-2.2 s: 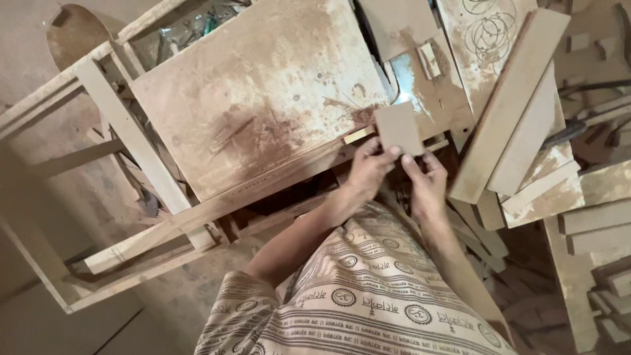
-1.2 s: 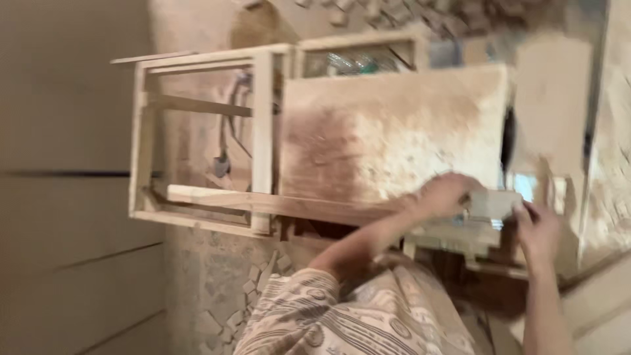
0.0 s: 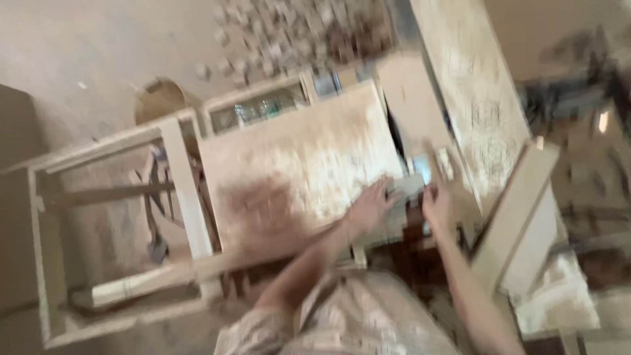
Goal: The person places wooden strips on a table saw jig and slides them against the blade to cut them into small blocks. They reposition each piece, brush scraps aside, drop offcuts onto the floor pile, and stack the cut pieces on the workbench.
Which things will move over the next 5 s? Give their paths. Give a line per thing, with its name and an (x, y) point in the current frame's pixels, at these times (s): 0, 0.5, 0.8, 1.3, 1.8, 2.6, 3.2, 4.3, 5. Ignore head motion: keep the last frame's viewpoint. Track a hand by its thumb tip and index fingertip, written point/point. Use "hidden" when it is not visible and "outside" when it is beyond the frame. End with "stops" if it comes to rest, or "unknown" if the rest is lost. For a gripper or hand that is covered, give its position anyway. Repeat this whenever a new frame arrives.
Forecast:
small rectangular wooden block: (405, 188) (403, 190) (395, 164) (394, 160) (400, 191) (411, 190) (323, 205) hidden hidden
sliding wooden saw jig with long fence: (301, 166) (303, 167) (295, 138) (288, 140) (297, 167) stops
thin wooden push stick: (554, 294) (554, 294) (554, 294) (554, 294) (554, 294) (583, 273) (416, 140) (551, 298) (551, 298)
pale wooden strip with tapered end: (532, 242) (532, 242) (532, 242) (532, 242) (532, 242) (532, 242) (532, 242) (533, 249) (495, 205)
left hand: (387, 222)/(404, 188) (391, 237)/(400, 194) (381, 210)/(387, 170) (384, 201)/(391, 161) (396, 234)/(402, 194) (405, 194)/(402, 169) (318, 211)/(310, 197) (374, 209)/(378, 203) (371, 205)/(373, 215)
right hand: (424, 183)/(425, 182) (429, 199)/(426, 191) (442, 196)/(439, 185) (514, 279)/(532, 286) (536, 301)/(551, 324) (600, 304)/(613, 303) (444, 134)/(440, 133) (507, 279)/(530, 287) (501, 241)/(520, 238)

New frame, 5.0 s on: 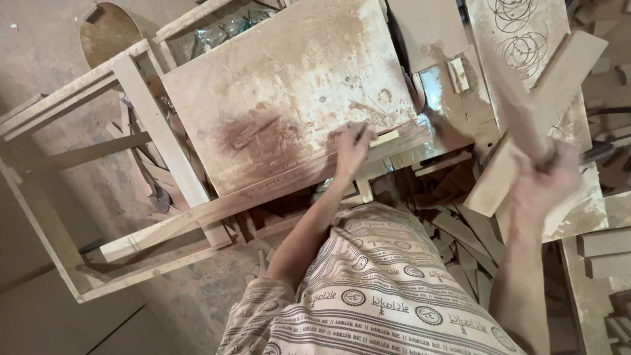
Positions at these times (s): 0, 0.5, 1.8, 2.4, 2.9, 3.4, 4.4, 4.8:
sliding wooden saw jig with long fence: (288, 99) (288, 99) (280, 82) (268, 41) (282, 82) (280, 79) (284, 86) (284, 91)
pale wooden strip with tapered end: (518, 108) (363, 108) (376, 114) (357, 64) (385, 107) (401, 95) (398, 106) (416, 100)
left hand: (372, 126)/(374, 137) (346, 119)/(348, 95) (355, 121)/(352, 103) (340, 70)/(338, 53) (358, 122)/(353, 107) (374, 107)/(361, 98) (369, 126)/(370, 114) (388, 122)/(387, 113)
right hand: (520, 150)/(543, 144) (391, 113)/(394, 86) (373, 146)/(370, 166) (361, 88)/(364, 99) (380, 143)/(379, 162) (374, 136)/(379, 154) (383, 145)/(385, 165) (382, 146)/(385, 163)

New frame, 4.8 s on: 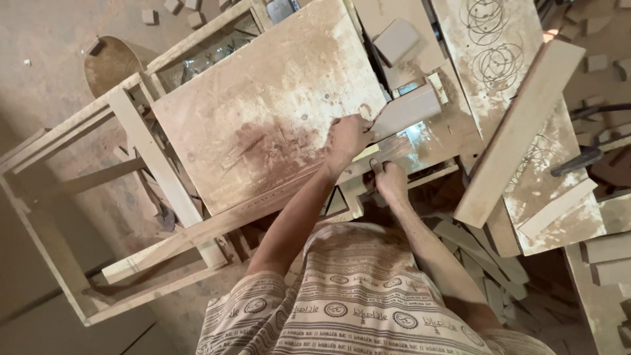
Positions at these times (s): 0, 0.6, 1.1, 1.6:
sliding wooden saw jig with long fence: (271, 111) (250, 61) (259, 106) (271, 119)
pale wooden strip with tapered end: (402, 112) (367, 71) (384, 112) (380, 125)
left hand: (375, 135)/(374, 127) (354, 85)/(354, 79) (367, 128)/(369, 124) (351, 135)/(355, 132)
right hand: (371, 159)/(376, 176) (349, 109)/(354, 124) (372, 155)/(379, 159) (529, 210)/(538, 225)

